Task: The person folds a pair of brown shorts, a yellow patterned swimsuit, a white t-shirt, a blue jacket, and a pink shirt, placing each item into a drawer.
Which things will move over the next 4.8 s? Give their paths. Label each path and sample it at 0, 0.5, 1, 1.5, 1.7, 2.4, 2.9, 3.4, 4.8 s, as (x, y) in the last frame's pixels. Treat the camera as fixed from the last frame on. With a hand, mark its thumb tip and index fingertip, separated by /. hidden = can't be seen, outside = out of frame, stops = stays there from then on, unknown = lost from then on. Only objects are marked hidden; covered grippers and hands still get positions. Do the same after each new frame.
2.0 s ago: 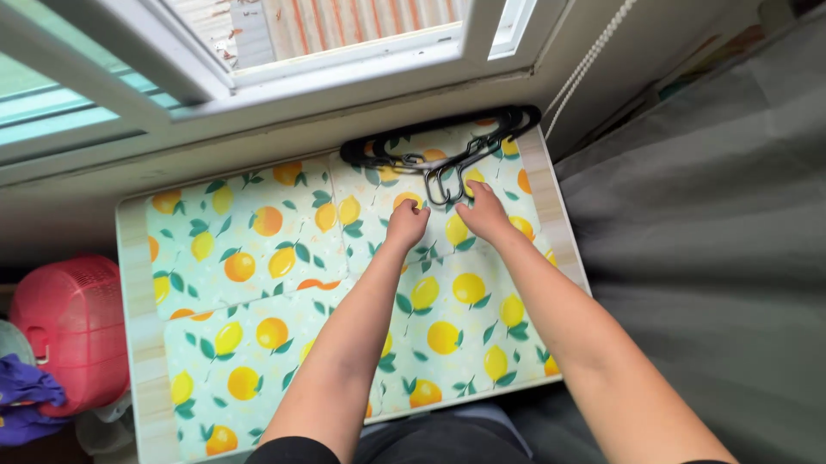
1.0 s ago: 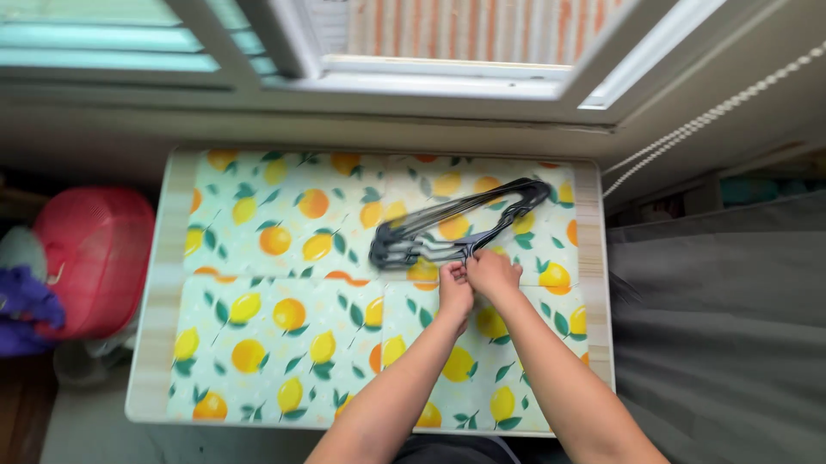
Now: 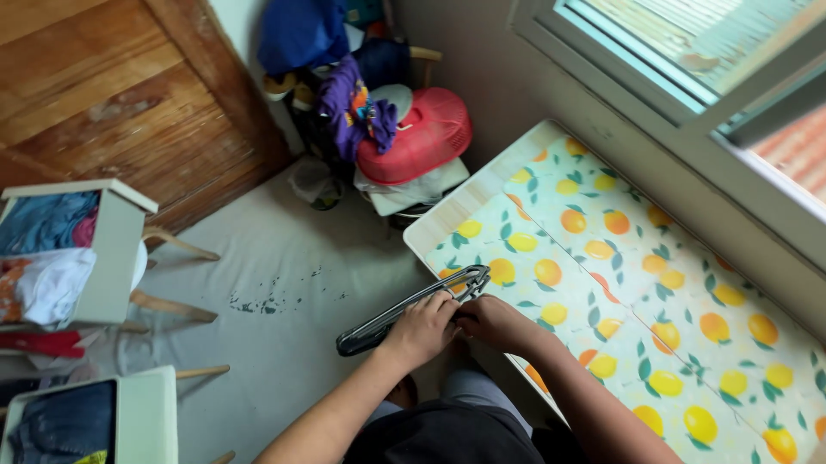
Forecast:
bunch of black clothes hangers: (410, 309) (345, 248) (341, 158) (372, 172) (387, 181) (400, 174) (399, 154) (409, 150) hidden
left hand: (457, 332)/(457, 305) (392, 238)/(390, 225) (331, 162)/(333, 158) (355, 169)/(366, 176) (372, 188)/(381, 189) (380, 174)/(390, 176) (408, 164)/(419, 168) (357, 183)/(364, 192) (125, 330)/(133, 329)
right hand: (464, 326)/(460, 322) (380, 227)/(381, 207) (325, 204)/(339, 186) (376, 178)/(383, 183) (396, 183)/(403, 185) (413, 185)/(411, 190) (417, 132)/(430, 131) (409, 163)/(425, 168) (153, 251)/(150, 249)

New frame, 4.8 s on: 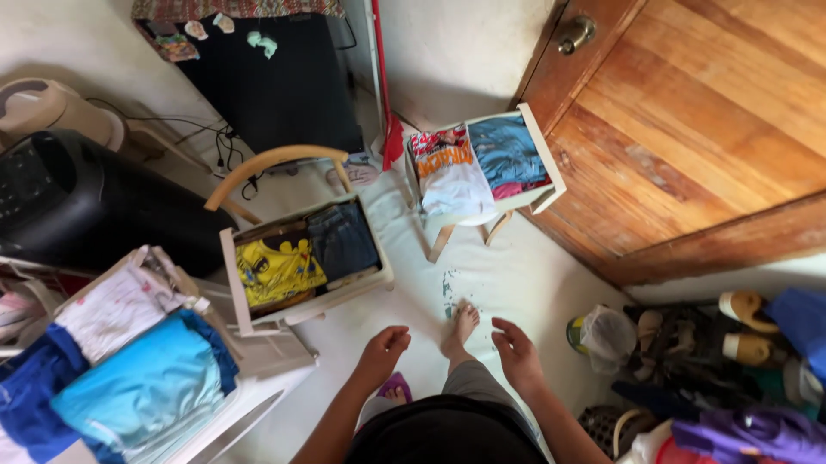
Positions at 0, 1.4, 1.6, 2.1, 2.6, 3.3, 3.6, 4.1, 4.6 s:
white t-shirt with red and orange print: (448, 174) (461, 173) (462, 157) (458, 143) (415, 186) (400, 389) outside outside outside
left hand: (407, 340)/(408, 332) (421, 145)/(418, 144) (440, 136)/(431, 134) (442, 135)/(436, 131) (391, 230)/(384, 223) (401, 439)/(391, 426) outside outside outside
right hand: (495, 336)/(496, 322) (520, 161)/(518, 156) (517, 159)/(514, 154) (470, 136)/(458, 127) (432, 163)/(422, 165) (364, 325)/(353, 337) outside outside outside

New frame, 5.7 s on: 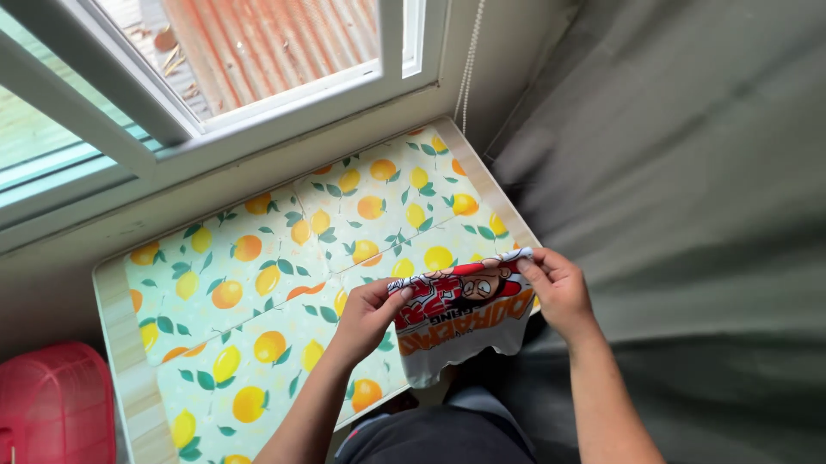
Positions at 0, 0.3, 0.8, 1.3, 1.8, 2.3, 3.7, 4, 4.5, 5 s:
white t-shirt with red and orange print: (462, 316) (470, 243) (479, 169) (451, 161) (473, 194) stops
left hand: (408, 292)/(418, 292) (412, 263)/(418, 255) (419, 200)/(423, 206) (430, 206)/(414, 193) (458, 305)/(451, 289) (430, 434)/(413, 420) outside outside outside outside
right hand: (522, 262)/(512, 257) (516, 225)/(506, 222) (513, 163)/(504, 161) (474, 192)/(477, 177) (483, 299)/(471, 281) (447, 356)/(432, 345) outside outside outside outside

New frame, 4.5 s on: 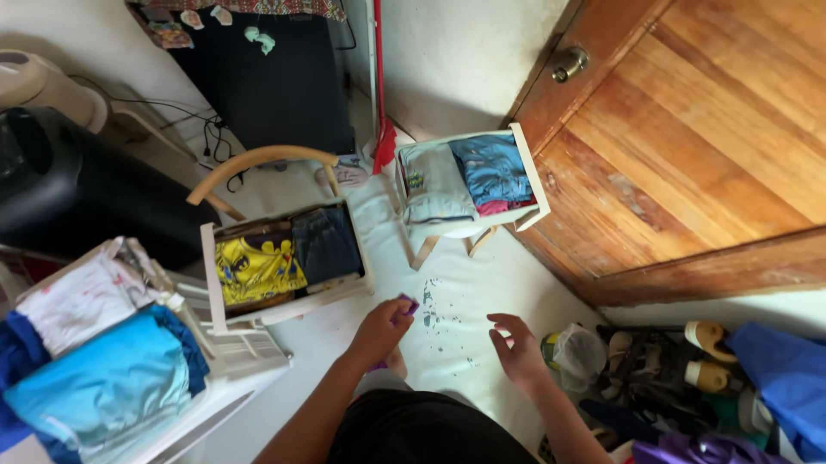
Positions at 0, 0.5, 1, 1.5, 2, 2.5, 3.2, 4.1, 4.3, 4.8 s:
grey t-shirt with navy collar trim: (434, 182) (434, 182) (433, 177) (432, 165) (437, 194) (357, 301) outside outside outside outside
left hand: (410, 321)/(407, 307) (423, 229)/(416, 223) (429, 220)/(417, 214) (426, 210)/(420, 209) (413, 220)/(404, 210) (312, 374)/(303, 371) outside outside outside outside
right hand: (494, 332)/(490, 318) (503, 228)/(499, 220) (478, 216)/(472, 208) (478, 195)/(473, 188) (457, 179)/(456, 165) (362, 246)/(363, 243) outside outside outside unknown

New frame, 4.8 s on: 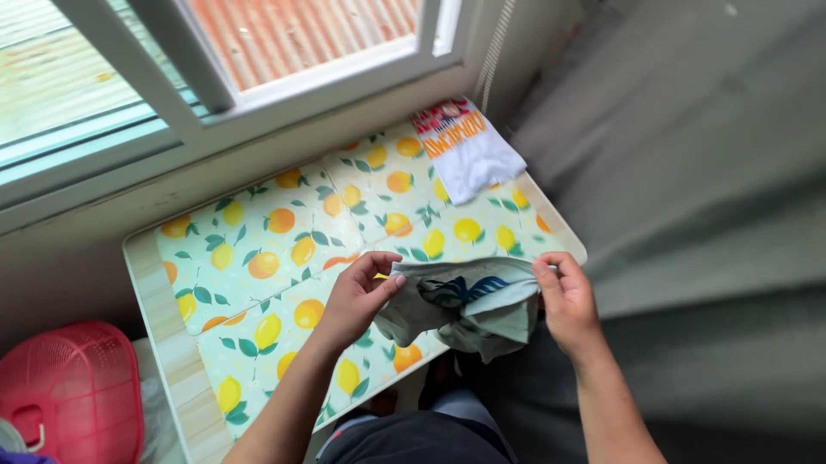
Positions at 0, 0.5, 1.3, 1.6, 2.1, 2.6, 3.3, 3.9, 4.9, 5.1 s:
grey t-shirt with navy collar trim: (462, 303) (419, 141) (442, 212) stops
left hand: (399, 279)/(399, 261) (378, 138)/(369, 122) (414, 379)/(406, 371) (406, 457)/(396, 448) outside outside outside outside outside outside
right hand: (540, 265)/(534, 264) (471, 111)/(473, 111) (450, 350)/(442, 342) (426, 355)/(418, 351) outside outside outside outside outside outside

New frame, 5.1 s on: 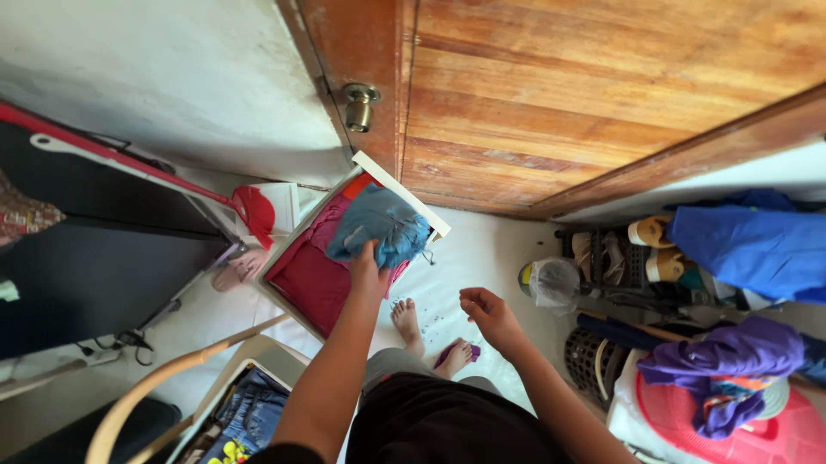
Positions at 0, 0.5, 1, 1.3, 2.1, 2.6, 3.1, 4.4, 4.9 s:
folded blue shorts: (378, 227) (538, 357) outside outside outside outside outside outside hidden
left hand: (371, 245)/(370, 240) (477, 344)/(485, 328) outside outside outside outside outside outside outside
right hand: (463, 303)/(461, 296) (584, 345)/(541, 329) outside outside outside outside outside outside outside

